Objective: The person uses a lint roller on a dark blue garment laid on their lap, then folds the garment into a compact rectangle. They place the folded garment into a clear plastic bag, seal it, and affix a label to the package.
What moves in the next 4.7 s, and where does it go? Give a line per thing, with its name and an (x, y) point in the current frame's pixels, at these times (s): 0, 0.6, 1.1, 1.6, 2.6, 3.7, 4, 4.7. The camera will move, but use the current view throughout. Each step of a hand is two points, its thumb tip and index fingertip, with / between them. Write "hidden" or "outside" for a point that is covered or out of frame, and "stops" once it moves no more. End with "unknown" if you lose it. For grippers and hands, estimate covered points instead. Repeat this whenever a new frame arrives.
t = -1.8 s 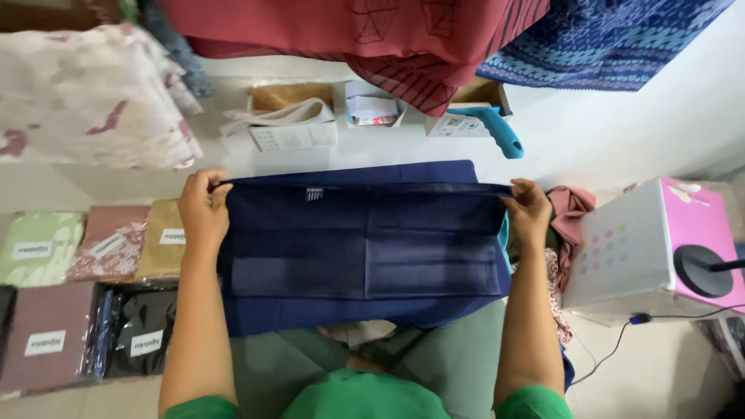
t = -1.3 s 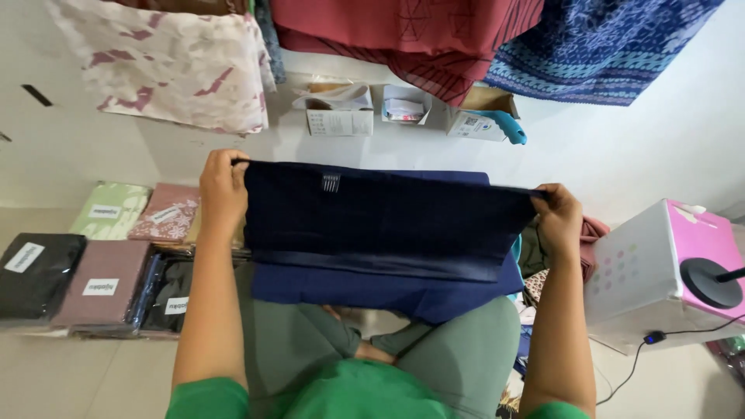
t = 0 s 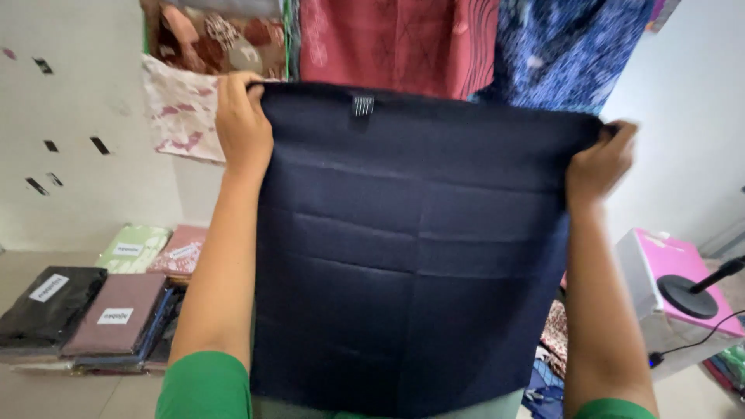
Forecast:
dark navy satin garment: (413, 244) (392, 281) (392, 279) (396, 291) (392, 309) (389, 279) stops
blue-handled lint roller: (491, 163) (491, 163) (491, 163) (491, 163) (491, 163) (357, 281) (314, 226) (379, 263)
left hand: (259, 93)/(257, 80) (303, 186)/(301, 187) (315, 208)/(300, 194) (362, 246)/(354, 232) (334, 269)/(323, 253) (264, 250)/(274, 239) (268, 251)/(274, 237) (331, 264)/(321, 249)
right hand: (605, 141)/(610, 128) (501, 214)/(500, 211) (482, 214)/(494, 207) (430, 240)/(435, 223) (493, 274)/(505, 263) (366, 296)/(361, 276) (318, 238)/(317, 225) (383, 282)/(380, 264)

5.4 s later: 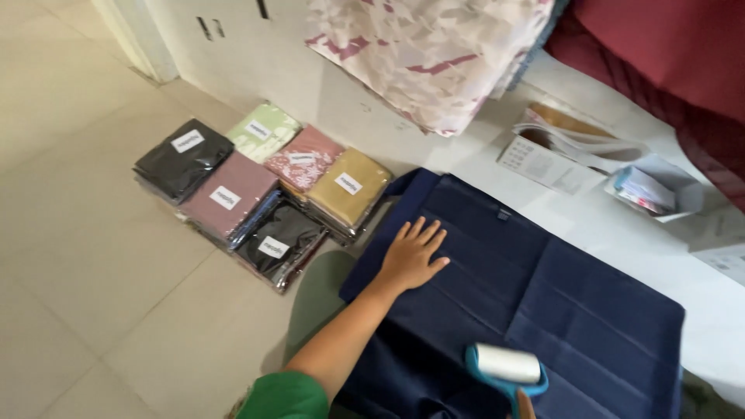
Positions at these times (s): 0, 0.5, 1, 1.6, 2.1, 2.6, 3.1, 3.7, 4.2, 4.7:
blue-handled lint roller: (511, 384) (543, 247) outside (573, 273) outside (617, 315) outside (667, 376) outside outside
right hand: (517, 381)/(524, 353) (532, 265)/(548, 247) outside (558, 292)/(577, 277) outside (603, 332)/(621, 318) outside (654, 398)/(675, 382) outside outside

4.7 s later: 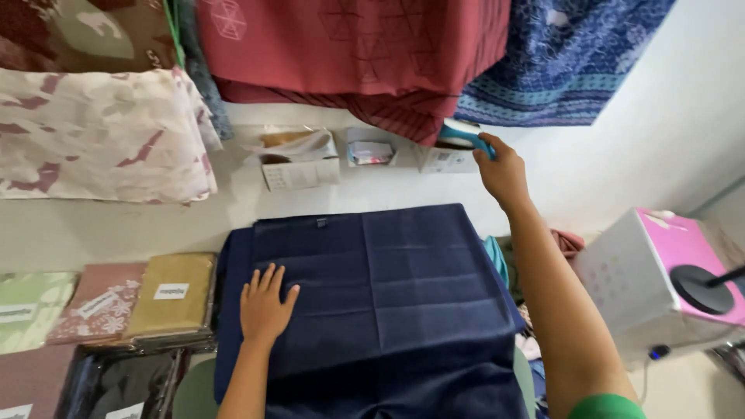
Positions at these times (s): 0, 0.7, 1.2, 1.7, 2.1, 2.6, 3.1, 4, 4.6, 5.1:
dark navy satin garment: (375, 312) (382, 325) (383, 320) (374, 324) (386, 367) (388, 375) (388, 371) (383, 346) (373, 305) (374, 299)
blue-handled lint roller: (469, 137) (489, 168) stops
left hand: (297, 288)/(282, 270) (268, 244)/(252, 239) (264, 243)/(254, 241) (242, 265)/(241, 256) (250, 366)/(250, 364) (245, 389)/(249, 389) (248, 310)/(243, 301) (221, 285)/(205, 284) (264, 231)/(252, 227) (334, 257)/(325, 236)
right hand: (475, 152)/(479, 137) (467, 229)/(487, 220) (473, 236)/(478, 233) (507, 251)/(508, 238) (527, 351)/(518, 342) (528, 365)/(521, 363) (499, 290)/(504, 282) (537, 257)/(549, 257) (462, 216)/(467, 205) (396, 248)/(400, 226)

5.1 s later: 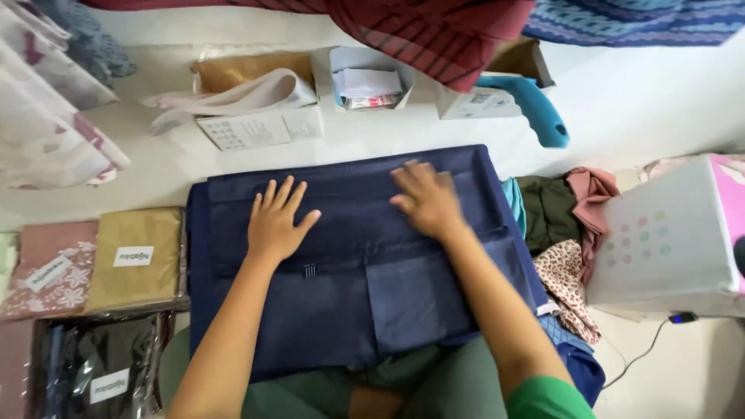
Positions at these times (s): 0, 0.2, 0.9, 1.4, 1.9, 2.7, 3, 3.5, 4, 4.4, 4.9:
dark navy satin garment: (367, 258) (375, 259) (370, 266) (370, 258) (367, 250) (363, 209) (361, 217) (356, 208) (376, 285) (370, 268) (377, 279)
left hand: (316, 214)/(303, 186) (295, 219)/(292, 199) (248, 374)/(259, 351) (242, 322)/(237, 312) (238, 337)/(229, 322) (238, 200)/(221, 200) (238, 202)/(213, 206) (228, 193)/(209, 190) (182, 275)/(140, 267) (237, 262)/(199, 236) (345, 285)/(336, 253)
right hand: (392, 200)/(396, 172) (480, 197)/(494, 174) (514, 317)/(496, 302) (527, 293)/(518, 283) (524, 292)/(524, 282) (481, 163)/(488, 171) (476, 167)/(489, 169) (488, 155)/(493, 153) (549, 211)/(558, 205) (491, 207)/(511, 194) (428, 254)/(426, 227)

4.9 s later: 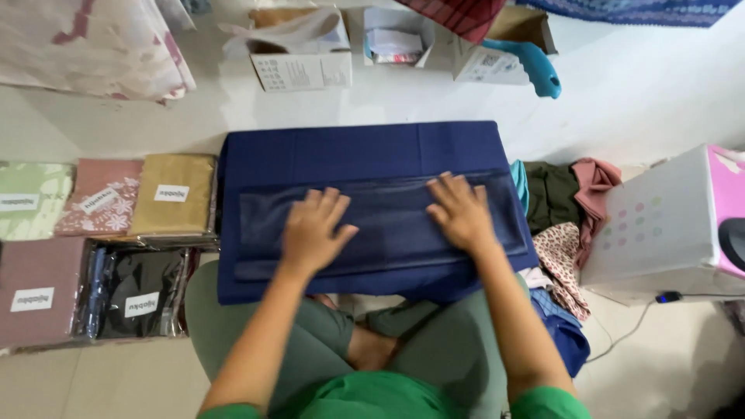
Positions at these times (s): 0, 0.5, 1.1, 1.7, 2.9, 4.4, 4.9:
blue-handled lint roller: (529, 55) (529, 55) (488, 144) (372, 197) (485, 258) (519, 150) (549, 23)
left hand: (352, 228)/(346, 197) (299, 228)/(284, 201) (298, 226)/(280, 198) (296, 229)/(280, 202) (301, 232)/(284, 204) (300, 234)/(280, 202) (254, 232)/(220, 225)
right hand: (432, 208)/(432, 182) (551, 149)/(536, 146) (501, 191)/(504, 164) (382, 219)/(380, 197) (497, 290)/(496, 263) (532, 174)/(536, 153) (570, 49)/(571, 21)

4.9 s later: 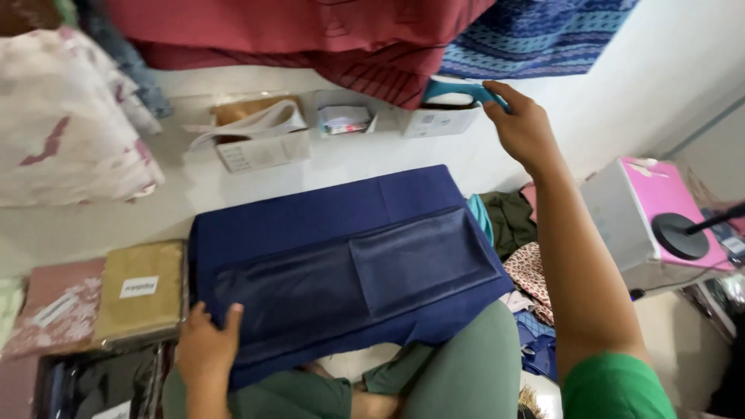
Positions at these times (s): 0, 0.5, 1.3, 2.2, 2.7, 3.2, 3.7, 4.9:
dark navy satin garment: (361, 279) (364, 280) (405, 251) (414, 261) (428, 260) (415, 263) (375, 244) (339, 255)
blue-handled lint roller: (469, 92) (468, 111) stops
left hand: (236, 310)/(199, 309) (246, 310)/(227, 304) (394, 236)/(382, 192) (389, 283)/(389, 258) (348, 255)/(370, 250) (370, 259)/(370, 254) (314, 187)/(308, 179) (302, 275)/(286, 267)
right hand: (491, 108)/(487, 86) (374, 280)/(369, 221) (378, 307)/(367, 235) (468, 260)/(467, 233) (373, 320)/(377, 307) (472, 279)/(462, 263) (442, 158)/(430, 150) (392, 255)/(396, 259)

